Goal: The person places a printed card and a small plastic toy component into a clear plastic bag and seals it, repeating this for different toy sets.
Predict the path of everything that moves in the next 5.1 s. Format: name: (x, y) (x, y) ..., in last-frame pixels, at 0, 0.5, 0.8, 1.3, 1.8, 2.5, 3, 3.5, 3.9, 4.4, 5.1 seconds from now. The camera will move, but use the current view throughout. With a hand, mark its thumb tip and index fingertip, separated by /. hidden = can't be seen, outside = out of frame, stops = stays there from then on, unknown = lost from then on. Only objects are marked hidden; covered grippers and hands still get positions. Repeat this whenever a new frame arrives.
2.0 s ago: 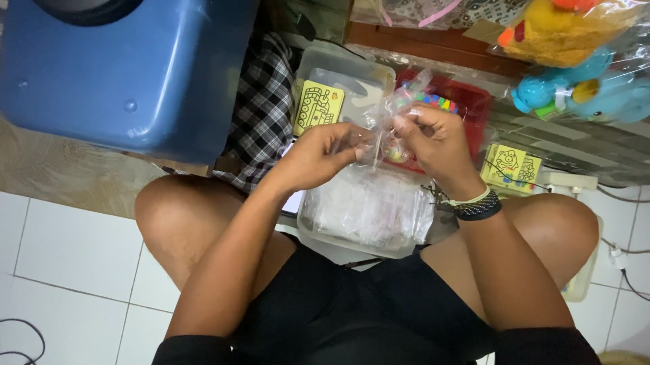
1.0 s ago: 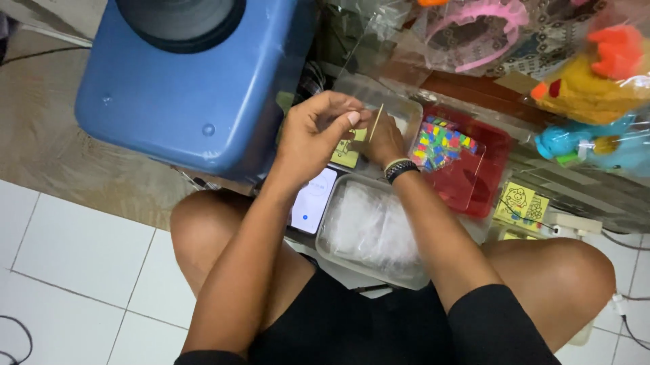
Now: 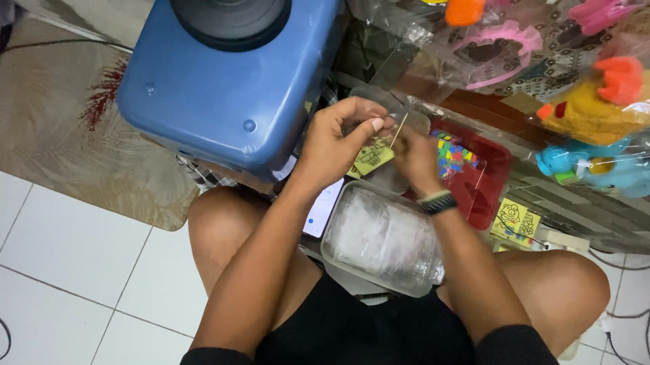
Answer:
clear plastic bag: (391, 96) (430, 142) (436, 162) (433, 169) (446, 155) (451, 155) (439, 212) (438, 218) (412, 195) (422, 204) (420, 196)
yellow card with tank drawing: (373, 156) (559, 119) (597, 123) (542, 140) (564, 124) (595, 120) (516, 230) (502, 253) (484, 186) (484, 176) (538, 141)
left hand: (377, 121)/(386, 111) (411, 165)/(416, 160) (421, 179)/(423, 173) (421, 188)/(431, 164) (427, 197)/(446, 154) (427, 189)/(442, 167) (422, 205)/(438, 202) (419, 208)/(446, 208) (419, 165)/(428, 169) (422, 216)/(430, 194) (427, 193)/(434, 181)
right hand: (388, 142)/(392, 138) (566, 132)/(574, 136) (588, 132)/(594, 133) (535, 144)/(543, 142) (561, 136)/(569, 133) (593, 131)/(605, 129) (490, 212)/(488, 211) (482, 224)/(480, 220) (487, 176)/(491, 176) (485, 158)/(486, 158) (553, 139)/(560, 136)

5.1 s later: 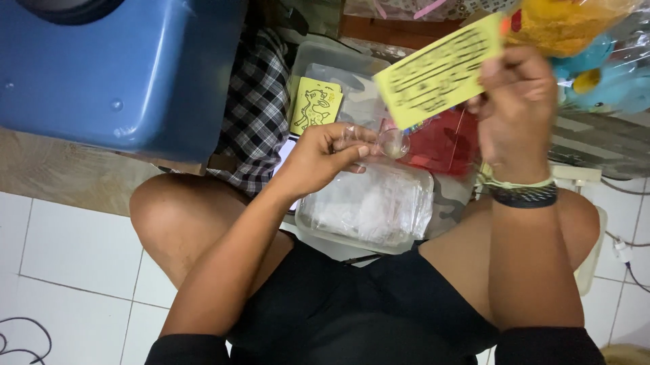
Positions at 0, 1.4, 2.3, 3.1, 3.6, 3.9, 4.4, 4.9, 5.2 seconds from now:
clear plastic bag: (361, 157) (365, 160) (359, 157) (409, 77) (398, 76) (393, 78) (365, 111) (370, 113) (345, 92)
yellow card with tank drawing: (440, 71) (378, 140) (356, 162) (391, 86) (378, 85) (374, 86) (356, 119) (362, 122) (339, 107)
left hand: (366, 153)/(375, 139) (363, 152)/(369, 140) (363, 141)/(371, 121) (353, 132)/(347, 119) (340, 115)/(329, 107) (336, 113)/(325, 106) (353, 130)/(328, 77) (346, 132)/(351, 115) (327, 117)/(327, 100)
right hand: (489, 66)/(497, 61) (405, 124)/(408, 119) (380, 148)/(394, 133) (441, 80)/(444, 86) (415, 98)/(426, 100) (411, 98)/(418, 103) (394, 122)/(400, 121) (431, 75)/(428, 72) (409, 126)/(414, 102)

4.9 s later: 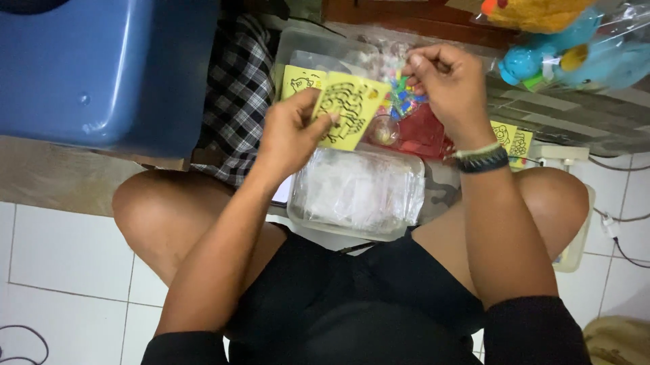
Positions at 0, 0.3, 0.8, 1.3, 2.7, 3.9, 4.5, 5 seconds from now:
clear plastic bag: (355, 99) (328, 78) (319, 74) (323, 83) (345, 103) (352, 106) (353, 111) (356, 99)
yellow card with tank drawing: (347, 109) (323, 95) (315, 95) (317, 103) (340, 111) (346, 115) (349, 119) (354, 111)
small multicolored toy packet: hidden hidden (421, 89) (425, 75) (399, 117) (409, 77) (377, 103) (363, 112)
left hand: (332, 120)/(336, 103) (311, 106)/(311, 88) (307, 105)/(305, 90) (305, 111)/(304, 100) (323, 117)/(319, 104) (332, 122)/(335, 108) (338, 125)/(342, 111) (340, 117)/(339, 112)
right hand: (416, 57)/(412, 55) (398, 113)/(401, 89) (408, 110)/(405, 96) (428, 78)/(430, 78) (407, 121)/(402, 117) (447, 58)/(443, 52) (379, 98)/(380, 73) (408, 90)/(407, 52)

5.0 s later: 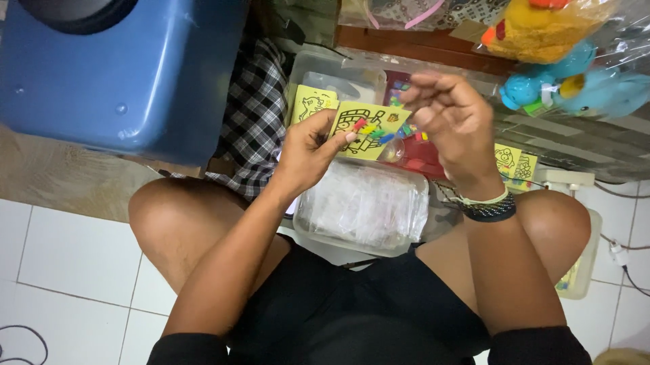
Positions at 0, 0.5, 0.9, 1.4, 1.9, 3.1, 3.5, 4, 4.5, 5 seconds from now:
clear plastic bag: (368, 120) (357, 135) (364, 139) (363, 138) (352, 123) (365, 131) (448, 109) (606, 231) (529, 283) (536, 268)
yellow card with tank drawing: (366, 131) (355, 144) (362, 148) (361, 152) (350, 140) (364, 132) (448, 109) (606, 231) (529, 283) (536, 268)
small multicolored toy packet: (374, 132) (362, 150) (365, 165) (366, 166) (357, 156) (380, 145) (465, 134) (597, 251) (526, 297) (538, 278)
left hand: (352, 136)/(351, 131) (352, 134)/(356, 128) (341, 126)/(323, 75) (353, 137)/(364, 121) (337, 125)/(345, 103) (335, 122)/(332, 123) (346, 136)/(347, 131) (326, 182)/(334, 167) (241, 182)/(252, 164) (313, 204)/(322, 180)
right hand: (417, 113)/(417, 79) (381, 126)/(381, 136) (393, 107)/(388, 125) (391, 108)/(391, 129) (375, 131)/(377, 96) (389, 113)/(393, 110) (473, 95)/(479, 94) (621, 248)/(629, 249) (542, 294)/(547, 290) (514, 270)/(530, 269)

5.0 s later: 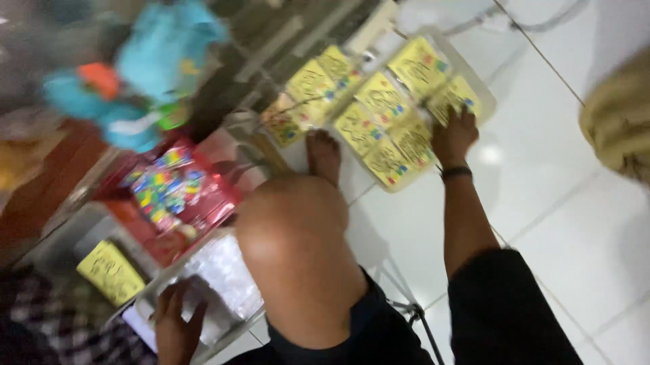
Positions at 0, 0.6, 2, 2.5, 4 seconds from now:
clear plastic bag: hidden (209, 280) (12, 315) outside (40, 358)
left hand: (202, 304)/(186, 284) (193, 296)/(194, 286) (30, 323)/(20, 314) (20, 332)/(20, 317) (30, 349)/outside
right hand: (438, 126)/(451, 108) (317, 96)/(303, 92) outside/(2, 305) outside (24, 339)/outside

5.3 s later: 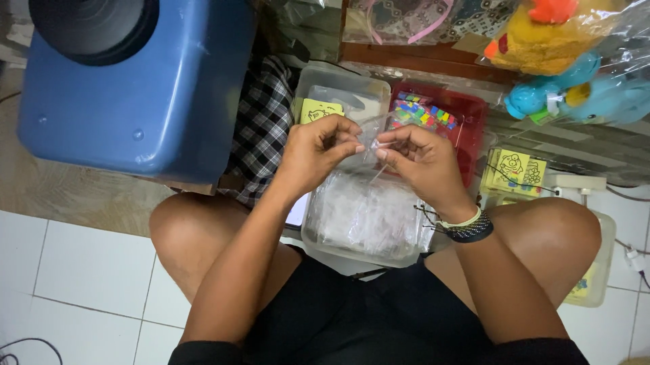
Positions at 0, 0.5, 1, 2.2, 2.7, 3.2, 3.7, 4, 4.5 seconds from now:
clear plastic bag: (374, 150) (371, 152) (369, 137) (327, 94) (306, 88) (308, 102) (343, 151) (354, 155) (351, 168)
yellow card with deer drawing: (321, 114) (321, 114) (321, 114) (321, 114) (312, 142) (332, 111) (405, 94) (403, 94) (375, 121)
left hand: (358, 150)/(357, 134) (359, 145)/(360, 130) (358, 139)/(357, 124) (314, 123)/(317, 108) (296, 113)/(299, 97) (295, 107)/(298, 93) (343, 141)/(343, 129) (351, 142)/(355, 127) (354, 146)/(355, 133)
right hand: (377, 153)/(383, 131) (386, 146)/(396, 105) (380, 158)/(386, 135) (376, 146)/(373, 132) (317, 145)/(327, 124) (359, 105)/(366, 102) (452, 100)/(464, 98) (439, 96)/(449, 93) (409, 112)/(418, 96)

